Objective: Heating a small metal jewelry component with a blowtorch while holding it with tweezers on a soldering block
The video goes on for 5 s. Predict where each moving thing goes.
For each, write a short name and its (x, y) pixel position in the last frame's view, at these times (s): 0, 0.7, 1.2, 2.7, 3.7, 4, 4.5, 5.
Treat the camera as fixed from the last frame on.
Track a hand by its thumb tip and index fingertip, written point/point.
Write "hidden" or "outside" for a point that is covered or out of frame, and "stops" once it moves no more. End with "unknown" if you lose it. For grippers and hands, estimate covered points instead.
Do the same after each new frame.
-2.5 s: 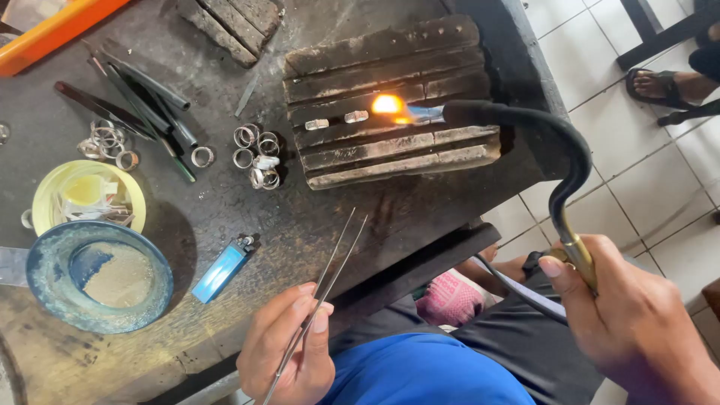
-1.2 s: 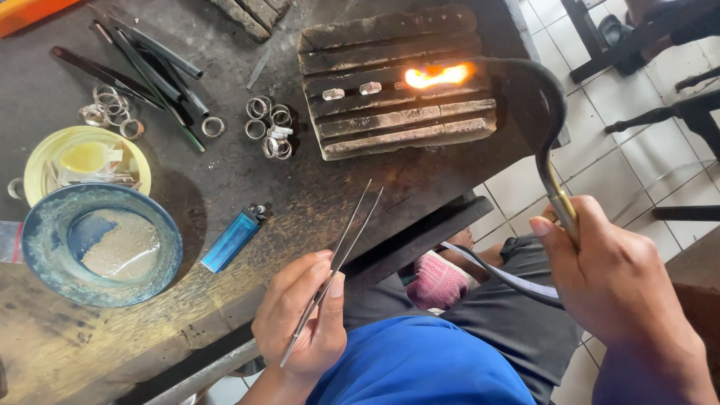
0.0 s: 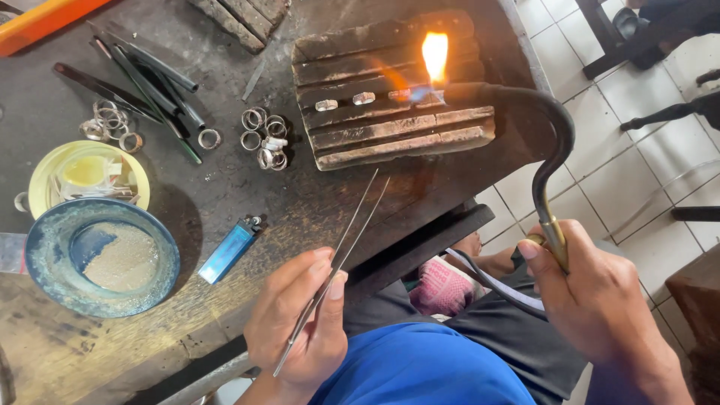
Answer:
gas blowtorch with curved black neck and brass handle: (556, 160) (568, 161) (558, 166) (559, 163) (558, 162) (561, 160) (626, 144) (606, 150)
long steel tweezers: (331, 272) (371, 177) (374, 173) (369, 164) (369, 163) (369, 164) (367, 175) (366, 207)
left hand: (337, 278)/(326, 269) (374, 187)/(369, 172) (379, 184)/(375, 169) (374, 174)/(368, 156) (374, 174)/(368, 156) (374, 175)/(368, 156) (372, 186)/(365, 168) (368, 214)/(371, 204)
right hand: (531, 252)/(545, 253) (532, 242)/(537, 243) (526, 240)/(530, 240) (522, 237)/(526, 232) (524, 237)/(530, 231) (524, 236)/(530, 235) (548, 223)/(550, 218) (547, 234)/(549, 232)

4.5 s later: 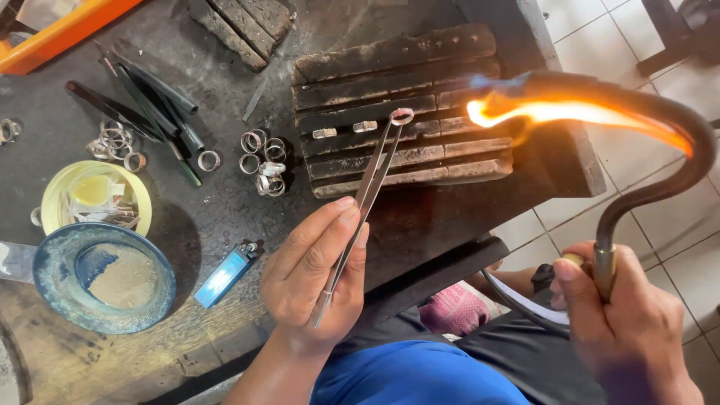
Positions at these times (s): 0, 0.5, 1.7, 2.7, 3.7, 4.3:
gas blowtorch with curved black neck and brass handle: (673, 186) (647, 193) (615, 184) (598, 189) (595, 193) (543, 203)
long steel tweezers: (357, 222) (356, 255) (315, 230) (337, 211) (329, 223) (315, 286)
left hand: (362, 232)/(355, 215) (358, 261)/(360, 253) (323, 233)/(313, 214) (346, 214)/(337, 196) (337, 231)/(323, 215) (325, 292)/(311, 282)
right hand: (570, 267)/(574, 260) (568, 281)/(571, 278) (560, 293)/(564, 285) (553, 285)/(560, 283) (552, 286)/(562, 280) (578, 305)/(608, 304)

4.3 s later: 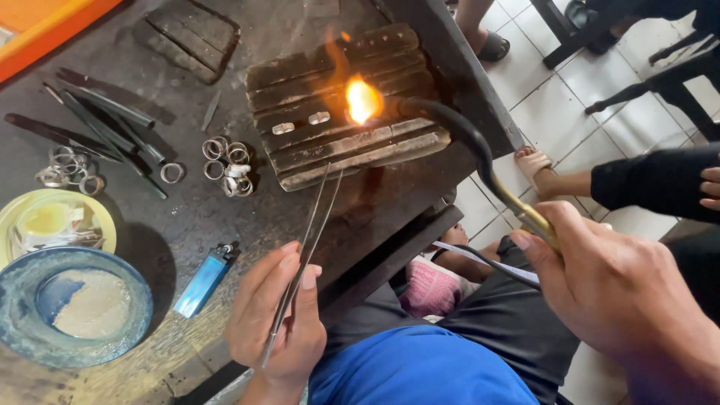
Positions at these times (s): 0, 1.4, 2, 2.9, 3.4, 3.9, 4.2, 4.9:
gas blowtorch with curved black neck and brass handle: (484, 163) (537, 150) (529, 145) (534, 144) (531, 147) (533, 150) (529, 152) (496, 155)
left hand: (310, 270)/(296, 261) (308, 271)/(296, 263) (310, 269)/(298, 258) (301, 270)/(289, 259) (302, 270)/(292, 260) (301, 269)/(290, 260) (298, 271)/(287, 262) (295, 274)/(283, 262)
right hand: (527, 241)/(550, 235) (518, 249)/(525, 249) (512, 242)/(520, 249) (526, 245)/(550, 255) (525, 245)/(552, 255) (532, 244)/(547, 242) (538, 238)/(562, 242) (535, 240)/(554, 224)

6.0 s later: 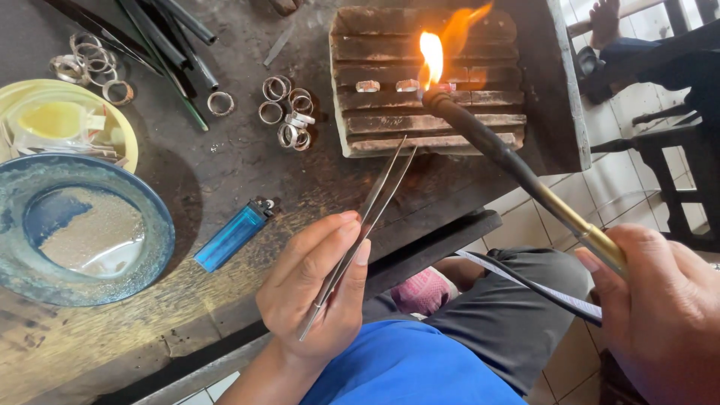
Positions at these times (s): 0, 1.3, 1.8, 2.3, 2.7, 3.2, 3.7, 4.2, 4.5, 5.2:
gas blowtorch with curved black neck and brass handle: (524, 178) (634, 155) (595, 156) (571, 160) (553, 154) (713, 163) (559, 162) (577, 165) (570, 168) (615, 170)
long steel tweezers: (357, 239) (348, 239) (350, 237) (354, 228) (350, 231) (383, 223) (453, 171) (452, 168) stops
left hand: (364, 245)/(354, 228) (356, 246)/(346, 232) (353, 244)/(345, 234) (355, 240)/(347, 229) (353, 243)/(344, 232) (385, 229)/(380, 220) (455, 182)/(455, 162) (452, 178)/(460, 160) stops
right hand: (589, 250)/(607, 241) (585, 252)/(585, 248) (560, 241)/(558, 246) (548, 242)/(562, 247) (543, 238)/(548, 235) (609, 218)/(589, 233) (532, 236)/(529, 237) (537, 235)/(534, 235) (535, 236)/(533, 235) (549, 229)/(546, 225)

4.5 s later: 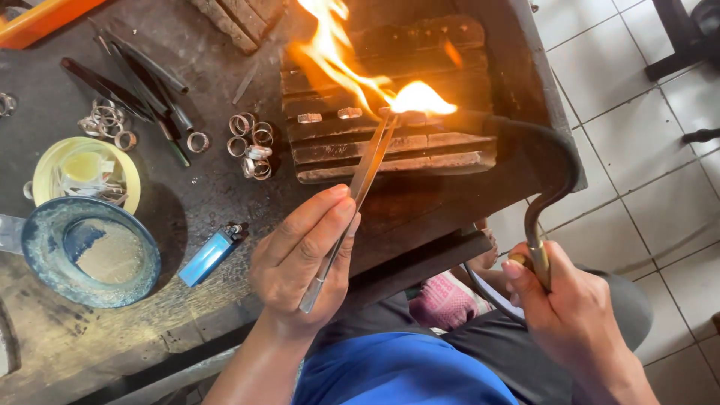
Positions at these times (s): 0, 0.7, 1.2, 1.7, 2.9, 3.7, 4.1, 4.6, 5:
gas blowtorch with curved black neck and brass handle: (561, 188) (611, 192) (562, 199) (567, 200) (559, 200) (575, 199) (562, 202) stops

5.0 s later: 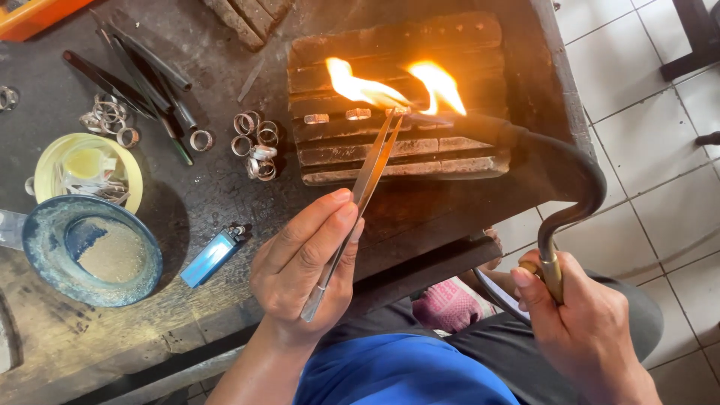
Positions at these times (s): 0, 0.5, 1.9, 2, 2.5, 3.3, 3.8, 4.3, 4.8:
gas blowtorch with curved black neck and brass handle: (583, 208) (628, 202) (653, 183) (657, 183) (674, 191) (625, 208) (604, 209) (596, 202) (625, 205)
long steel tweezers: (352, 215) (349, 218) (353, 220) (353, 221) (351, 226) (376, 249) (379, 256) (379, 249) (389, 249)
small silver ring: (397, 110) (396, 112) (394, 114) (394, 116) (396, 122) (406, 151) (408, 155) (410, 149) (427, 148)
left hand: (358, 225)/(351, 212) (356, 226)/(346, 213) (359, 230)/(353, 217) (360, 226)/(354, 213) (361, 226)/(356, 218) (375, 254)/(385, 244) (380, 257)/(387, 252) (380, 253)/(387, 244) (388, 256)/(398, 246)
right hand: (527, 276)/(534, 265) (538, 268)/(541, 263) (550, 264)/(544, 267) (552, 263)/(545, 264) (558, 274)/(554, 275) (549, 295)/(547, 296) (545, 296)/(542, 299) (538, 286)/(539, 290) (553, 291)/(551, 289)

